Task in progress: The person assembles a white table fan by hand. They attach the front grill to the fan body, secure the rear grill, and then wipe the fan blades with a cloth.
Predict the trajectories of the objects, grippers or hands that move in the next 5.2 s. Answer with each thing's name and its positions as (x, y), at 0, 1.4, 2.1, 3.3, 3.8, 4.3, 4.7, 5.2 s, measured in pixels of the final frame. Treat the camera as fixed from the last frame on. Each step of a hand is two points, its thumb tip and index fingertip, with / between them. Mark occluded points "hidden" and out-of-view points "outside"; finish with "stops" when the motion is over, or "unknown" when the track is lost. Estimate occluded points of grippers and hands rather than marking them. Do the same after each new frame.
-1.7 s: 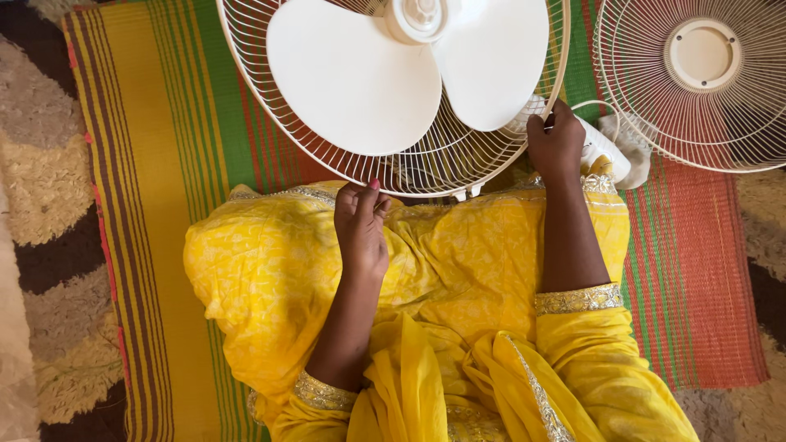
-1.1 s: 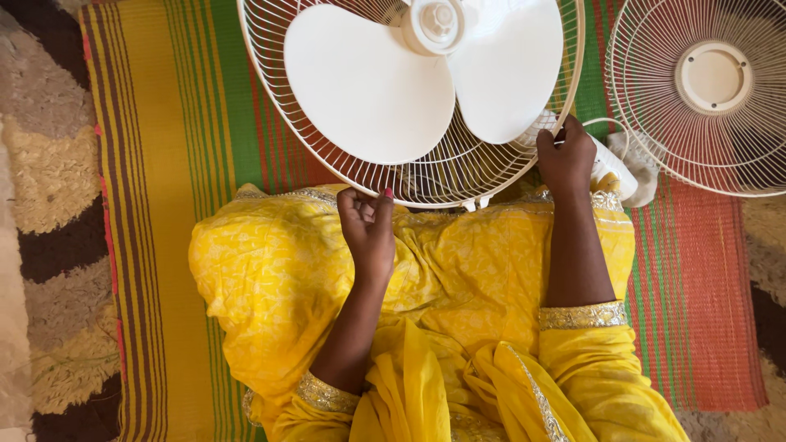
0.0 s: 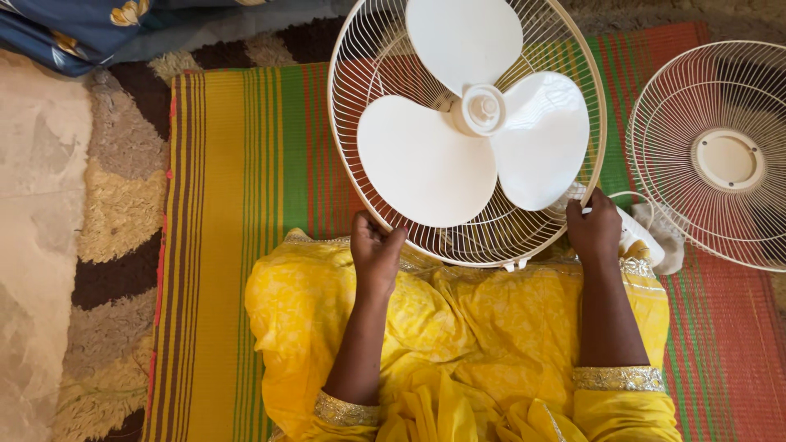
white table fan with blades and rear grill: (479, 117) (487, 99) (483, 106) (465, 144) (460, 140) (462, 141) (461, 143) (458, 151)
left hand: (403, 228)/(386, 215) (332, 133)/(345, 145) (348, 131)/(345, 132) (332, 108)/(323, 127) (324, 98)/(325, 110) (336, 101)/(330, 115) (337, 102)/(335, 113) (329, 91)/(336, 84)
right hand: (572, 201)/(583, 194) (360, 170)/(356, 122) (354, 158)/(352, 116) (385, 62)/(378, 23) (351, 41)/(365, 38) (359, 51)/(369, 39) (359, 54)/(378, 40) (338, 44)/(376, 49)

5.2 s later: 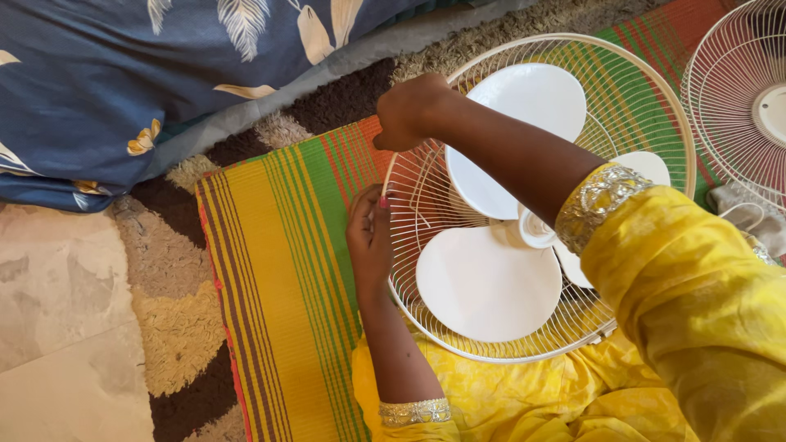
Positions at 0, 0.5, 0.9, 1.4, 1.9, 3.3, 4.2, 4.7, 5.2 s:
white table fan with blades and rear grill: (536, 221) (535, 218) (538, 213) (533, 210) (535, 212) (533, 214) (527, 217) (513, 221) (524, 217)
left hand: (385, 196)/(387, 183) (390, 203)/(387, 188) (386, 196)/(383, 187) (381, 191)/(377, 193) (383, 194)/(380, 188) (378, 195)/(373, 190) (382, 213)/(372, 194) (396, 207)/(381, 189) (618, 281)/(642, 238)
right hand: (377, 142)/(413, 133) (373, 136)/(403, 139) (406, 163)/(412, 133) (404, 152)/(403, 130) (403, 149)/(395, 120) (540, 54)/(544, 41) (607, 87)/(622, 79) (629, 132)/(641, 115) (672, 175)/(679, 176)

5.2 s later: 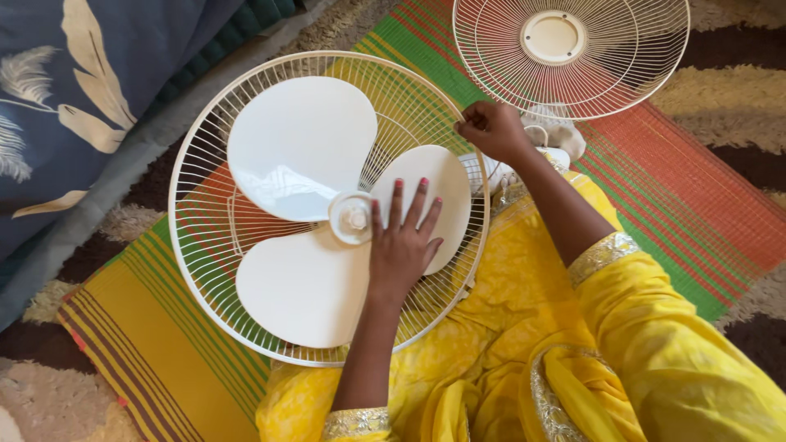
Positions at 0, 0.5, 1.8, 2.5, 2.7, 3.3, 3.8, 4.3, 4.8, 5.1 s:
white table fan with blades and rear grill: (351, 216) (359, 199) (346, 204) (341, 203) (341, 207) (342, 205) (341, 213) (345, 233) (364, 225) (365, 222)
left hand: (442, 241)/(439, 198) (459, 220)/(444, 161) (411, 169)/(398, 137) (352, 362)/(328, 356) (357, 363)/(331, 360) (355, 356)/(330, 358) (235, 341)/(217, 332) (243, 352)/(229, 354) (420, 272)/(392, 255) (439, 194)/(419, 160)
right hand: (459, 128)/(468, 125) (474, 130)/(479, 123) (428, 241)/(425, 182) (433, 232)/(419, 199) (406, 280)/(383, 263) (387, 325)/(356, 302) (387, 327)/(359, 304) (400, 300)/(384, 287) (506, 121)/(523, 93) (501, 113)/(522, 90)

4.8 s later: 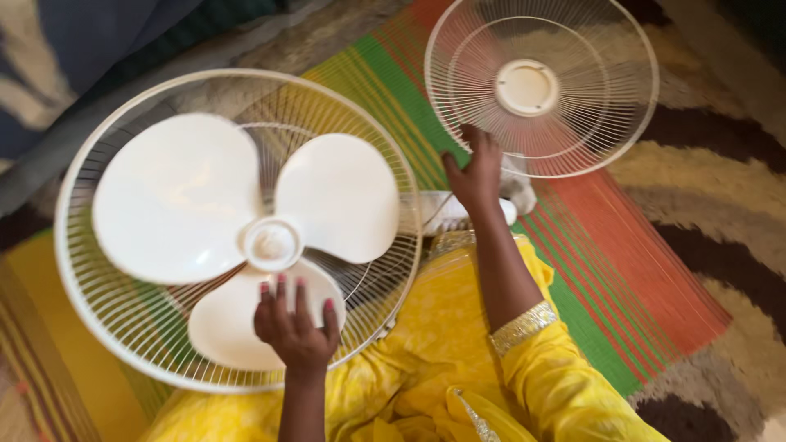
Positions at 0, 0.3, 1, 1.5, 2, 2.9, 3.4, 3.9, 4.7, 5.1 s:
white table fan with blades and rear grill: (270, 242) (273, 239) (285, 229) (287, 233) (241, 275) stops
white wire front grill: (527, 87) (518, 82) (520, 79) (474, 64) (486, 119) (284, 231) (309, 249) (307, 249) (297, 256) (305, 247)
left hand: (325, 296)/(296, 276) (361, 218)/(343, 181) (386, 206)/(364, 163) (387, 207)/(367, 170) (236, 233)/(223, 189) (146, 368)/(101, 371) (150, 384)/(87, 389) (151, 380)/(87, 383) (152, 387)/(84, 387) (147, 379)/(89, 381)
right hand: (444, 152)/(461, 127) (448, 142)/(472, 122) (494, 101)/(496, 100) (658, 118)/(650, 120) (615, 129)/(602, 108) (357, 211)/(393, 170) (366, 248)/(396, 192) (363, 251)/(388, 200) stops

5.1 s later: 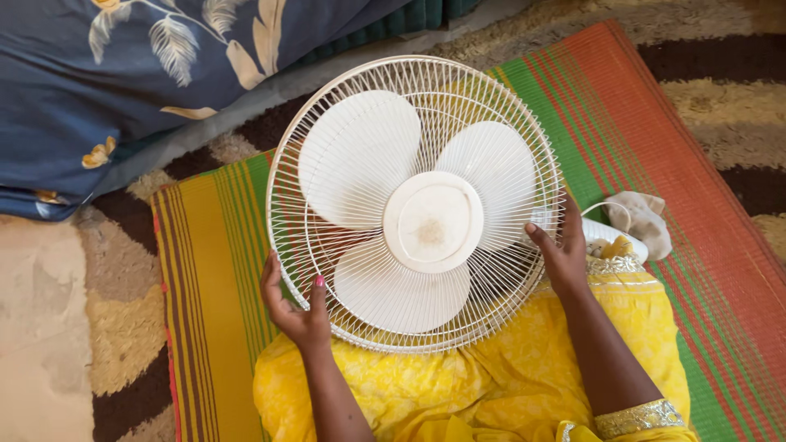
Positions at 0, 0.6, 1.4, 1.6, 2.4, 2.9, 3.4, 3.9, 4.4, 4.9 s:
white table fan with blades and rear grill: (420, 216) (421, 209) (416, 209) (400, 217) (376, 218) (376, 211) (370, 210) (386, 206) (398, 191) (405, 194)
white wire front grill: (432, 222) (437, 210) (434, 208) (425, 213) (404, 224) (402, 216) (394, 215) (407, 211) (420, 187) (427, 182)
left hand: (319, 276)/(279, 261) (322, 260)/(277, 246) (321, 259)/(264, 220) (321, 260)/(264, 223) (246, 260)/(261, 226) (260, 249)/(266, 225) (297, 269)/(250, 231) (316, 262)/(264, 226) (318, 241)/(264, 216) (339, 276)/(287, 257)
right hand: (529, 227)/(562, 190) (536, 219)/(568, 193) (512, 232)/(547, 187) (456, 253)/(482, 197) (266, 264)/(260, 233) (260, 253)/(259, 220) (258, 243)/(259, 222) (305, 266)/(303, 232) (400, 315)/(398, 233) (406, 312)/(402, 225)

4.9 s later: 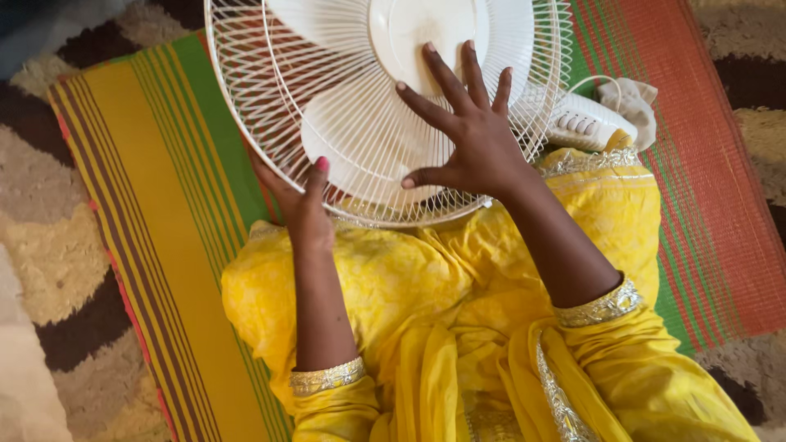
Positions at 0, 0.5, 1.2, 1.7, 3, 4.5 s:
white table fan with blades and rear grill: (399, 49) (419, 72) (425, 75) (427, 56) (417, 40) (410, 8)
white wire front grill: (427, 31) (442, 60) (443, 52) (464, 32) (450, 4) outside
left hand: (323, 161)/(255, 144) (388, 185)/(337, 171) (384, 192)/(367, 198) (451, 213)/(440, 184) (488, 226)/(437, 183) (426, 178)/(427, 181)
right hand: (405, 194)/(398, 90) (409, 184)/(410, 113) (447, 200)/(442, 129) (465, 189)/(463, 109) (448, 185)/(449, 122) (533, 122)/(549, 80)

